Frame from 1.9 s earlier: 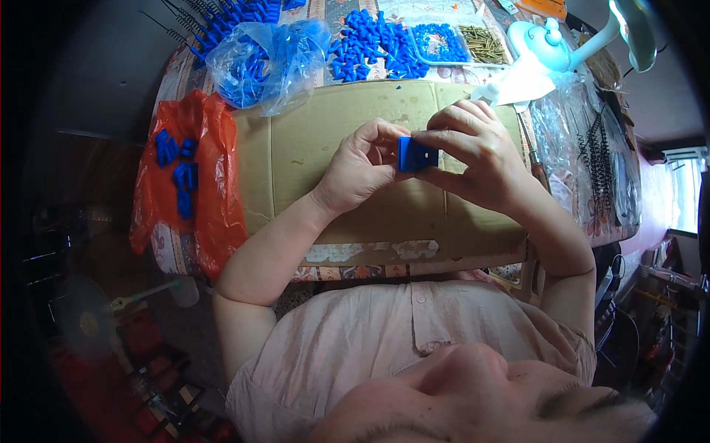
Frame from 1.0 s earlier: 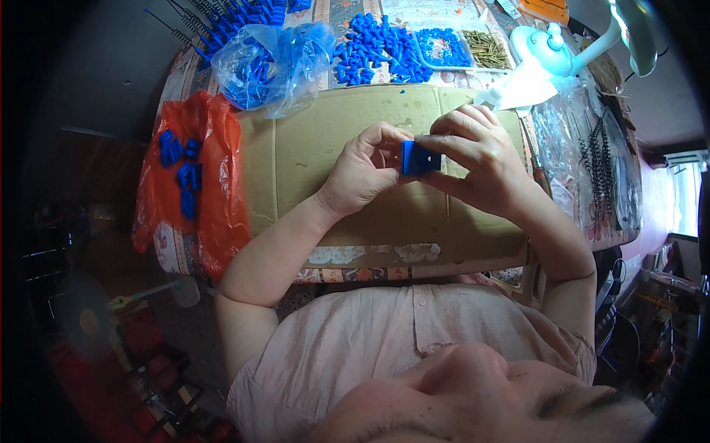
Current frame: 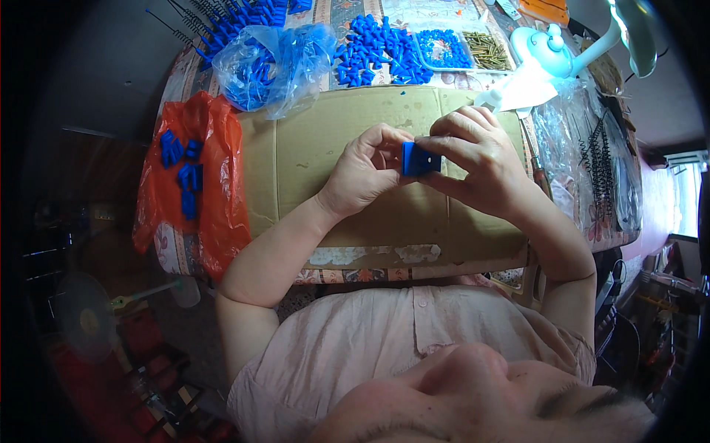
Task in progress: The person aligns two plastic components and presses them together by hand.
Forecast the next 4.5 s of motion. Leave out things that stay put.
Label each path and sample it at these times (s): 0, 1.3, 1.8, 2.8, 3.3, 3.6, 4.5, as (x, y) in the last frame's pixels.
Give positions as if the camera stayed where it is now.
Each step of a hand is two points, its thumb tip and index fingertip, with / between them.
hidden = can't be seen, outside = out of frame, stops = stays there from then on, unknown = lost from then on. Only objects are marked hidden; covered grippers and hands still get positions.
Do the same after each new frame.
blue slotted plastic block: (407, 159) (406, 159) (408, 160) (407, 160) (408, 160) (408, 159) (397, 134)
blue plastic plate with round hole: (424, 158) (423, 158) (423, 159) (423, 159) (423, 159) (423, 158) (398, 132)
left hand: (409, 177)/(410, 148) (413, 176)/(410, 146) (414, 178)/(411, 147) (417, 177)/(412, 149) (417, 177)/(412, 148) (416, 175)/(411, 146) (395, 154)/(384, 124)
right hand: (433, 175)/(425, 147) (434, 176)/(424, 146) (434, 175)/(426, 147) (435, 177)/(425, 147) (434, 175)/(424, 146) (435, 175)/(423, 139) (435, 139)/(427, 140)

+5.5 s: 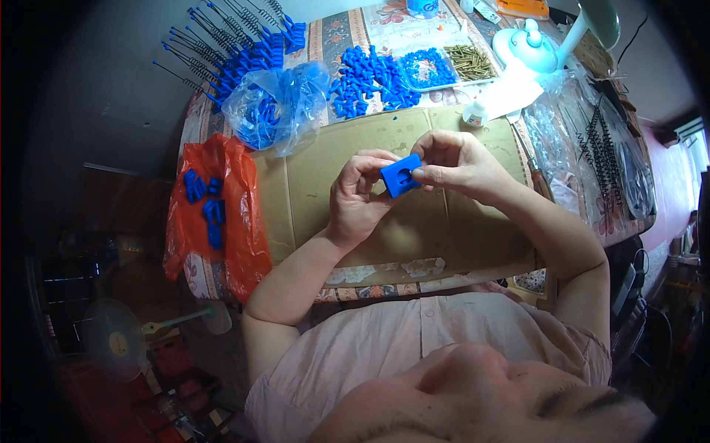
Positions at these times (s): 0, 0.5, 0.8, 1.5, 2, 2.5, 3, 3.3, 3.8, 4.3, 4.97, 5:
blue plastic plate with round hole: (403, 175) (404, 178) (405, 178) (405, 178) (405, 178) (409, 168) (409, 162) (409, 163) (407, 166) (405, 168) stops
left hand: (405, 196)/(389, 168) (407, 198)/(390, 172) (408, 199)/(391, 173) (409, 201)/(391, 175) (409, 201)/(392, 175) (408, 194)/(398, 159) (399, 175)/(402, 147) (403, 174)/(406, 152) (399, 177)/(404, 156) (402, 178)/(407, 158) (408, 183)/(410, 165) (408, 183)/(409, 165)

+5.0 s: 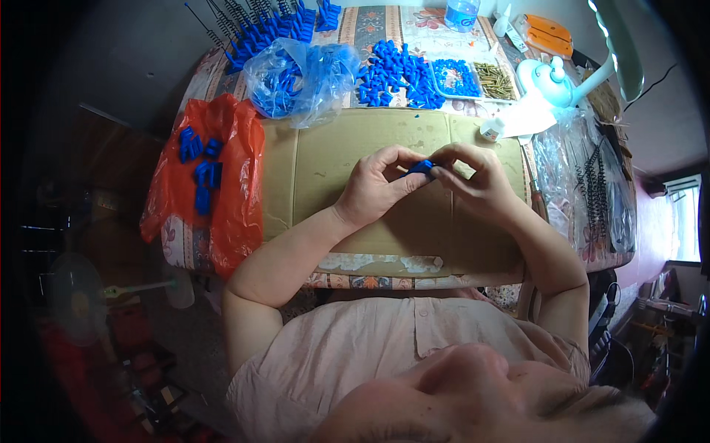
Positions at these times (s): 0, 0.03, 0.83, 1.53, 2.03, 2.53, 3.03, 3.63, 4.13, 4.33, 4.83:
blue slotted plastic block: (419, 169) (419, 169) (406, 162) (420, 171) (417, 167) (422, 168) (424, 175) (424, 173) (428, 176) (429, 181) (428, 182)
blue plastic plate with round hole: (420, 166) (420, 166) (407, 160) (421, 169) (417, 165) (423, 166) (424, 173) stops
left hand: (422, 180)/(426, 163) (422, 179)/(426, 162) (406, 157)/(401, 141) (418, 163)/(418, 151) (407, 159)/(407, 155) (412, 161)/(410, 158) (416, 169)/(410, 166) (414, 167)/(408, 164) (419, 168)/(422, 159) (425, 173)/(436, 164) (424, 174)/(435, 166)
right hand: (436, 174)/(434, 163) (436, 173)/(433, 162) (430, 171)/(428, 164) (434, 169)/(428, 163) (435, 163)/(433, 161) (434, 168)/(442, 181) (435, 171)/(447, 186) stops

